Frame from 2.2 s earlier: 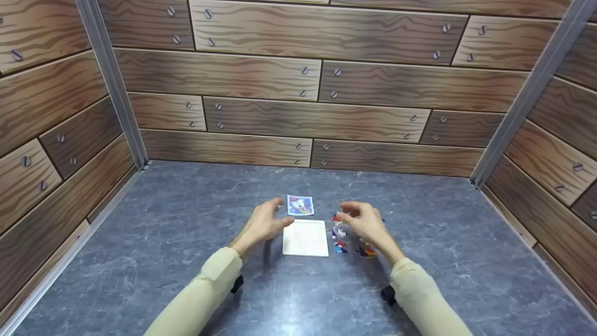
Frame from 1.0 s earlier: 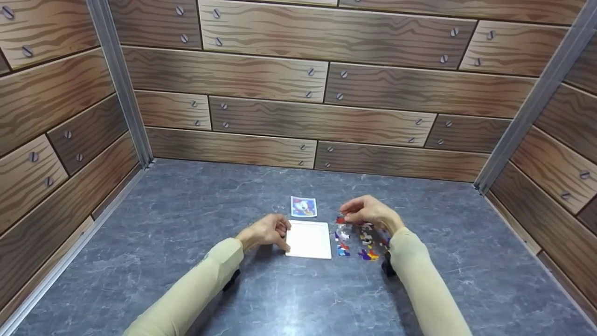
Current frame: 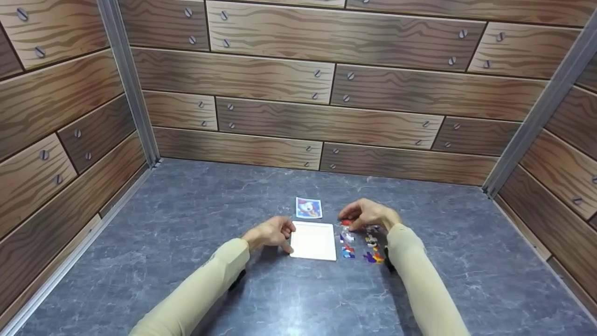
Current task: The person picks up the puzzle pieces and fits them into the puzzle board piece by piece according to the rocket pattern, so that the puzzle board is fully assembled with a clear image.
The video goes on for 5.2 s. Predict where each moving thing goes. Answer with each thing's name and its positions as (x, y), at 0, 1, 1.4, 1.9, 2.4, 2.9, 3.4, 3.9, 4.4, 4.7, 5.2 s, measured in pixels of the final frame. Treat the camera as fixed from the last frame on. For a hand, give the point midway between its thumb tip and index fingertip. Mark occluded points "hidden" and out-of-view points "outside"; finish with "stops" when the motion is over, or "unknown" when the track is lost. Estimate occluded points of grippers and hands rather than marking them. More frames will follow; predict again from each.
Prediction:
red corner puzzle piece: (346, 223) (345, 222) (344, 220) (337, 216) (321, 224) (309, 227) (304, 229) stops
right hand: (352, 227) (351, 227) (351, 226) (344, 217) (327, 226) (318, 229) (314, 230) (314, 236) stops

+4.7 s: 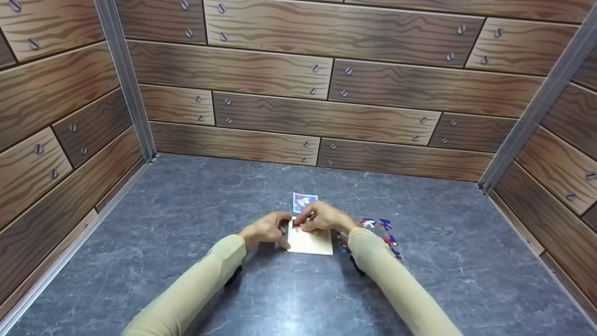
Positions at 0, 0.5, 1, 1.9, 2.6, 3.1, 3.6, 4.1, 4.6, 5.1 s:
white puzzle piece with red and purple edges: (368, 223) (368, 223) (368, 223) (368, 223) (368, 223) (368, 223) (367, 224) (367, 223) (364, 219) (356, 214)
right hand: (308, 230) (308, 230) (310, 229) (339, 222) (365, 220) (373, 224) (373, 227) (372, 227) (369, 220) (361, 215)

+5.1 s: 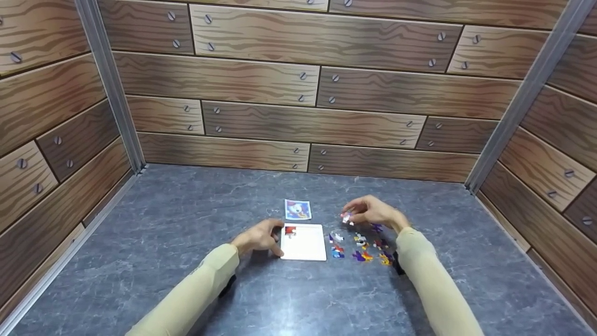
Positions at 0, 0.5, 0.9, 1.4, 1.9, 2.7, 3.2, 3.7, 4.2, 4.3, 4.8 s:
white puzzle piece with red and purple edges: (347, 218) (334, 221) (319, 227) (311, 229) (306, 229) stops
right hand: (353, 219) (343, 224) (330, 228) (321, 230) (316, 230) (314, 232) (313, 236) (312, 236) (317, 233) (319, 233) (329, 232)

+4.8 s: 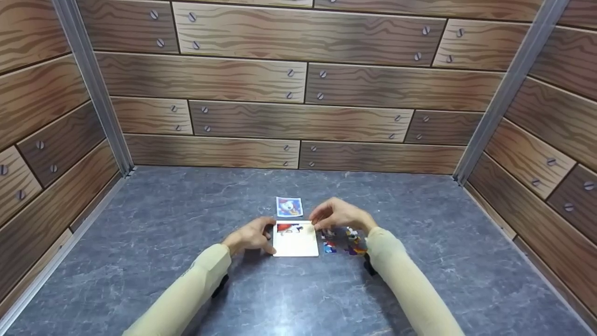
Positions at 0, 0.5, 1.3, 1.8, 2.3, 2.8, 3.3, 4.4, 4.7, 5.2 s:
purple corner puzzle piece: (368, 221) (368, 221) (368, 221) (368, 221) (367, 221) (367, 221) (365, 218) (342, 221) (332, 223) (322, 227)
right hand: (321, 227) (339, 224) (367, 221) (372, 223) (372, 226) (371, 227) (367, 221) (346, 225) (337, 229) (327, 231)

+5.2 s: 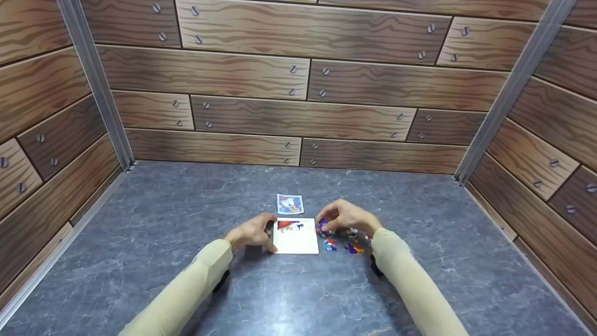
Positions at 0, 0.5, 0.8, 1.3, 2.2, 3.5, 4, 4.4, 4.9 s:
purple corner puzzle piece: (323, 225) (311, 225) (309, 223) (306, 224) stops
right hand: (328, 229) (318, 228) (316, 228) (315, 227) (314, 230) (317, 224) (329, 229) (330, 233) (331, 234)

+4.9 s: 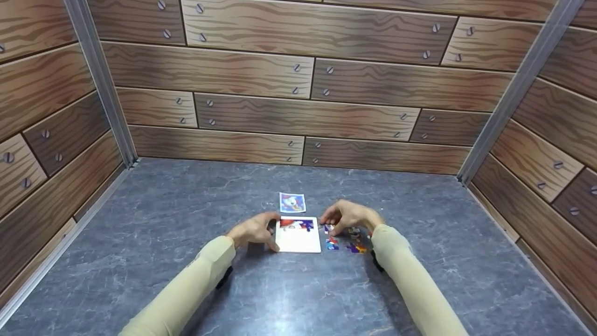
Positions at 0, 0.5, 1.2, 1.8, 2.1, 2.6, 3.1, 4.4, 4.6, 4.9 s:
white and blue puzzle piece: (329, 228) (329, 227) (328, 225) (328, 224) (324, 221) (314, 223) (304, 227) (288, 229) stops
right hand: (334, 233) (335, 232) (335, 229) (332, 225) (328, 225) (320, 227) (312, 232) (297, 233) stops

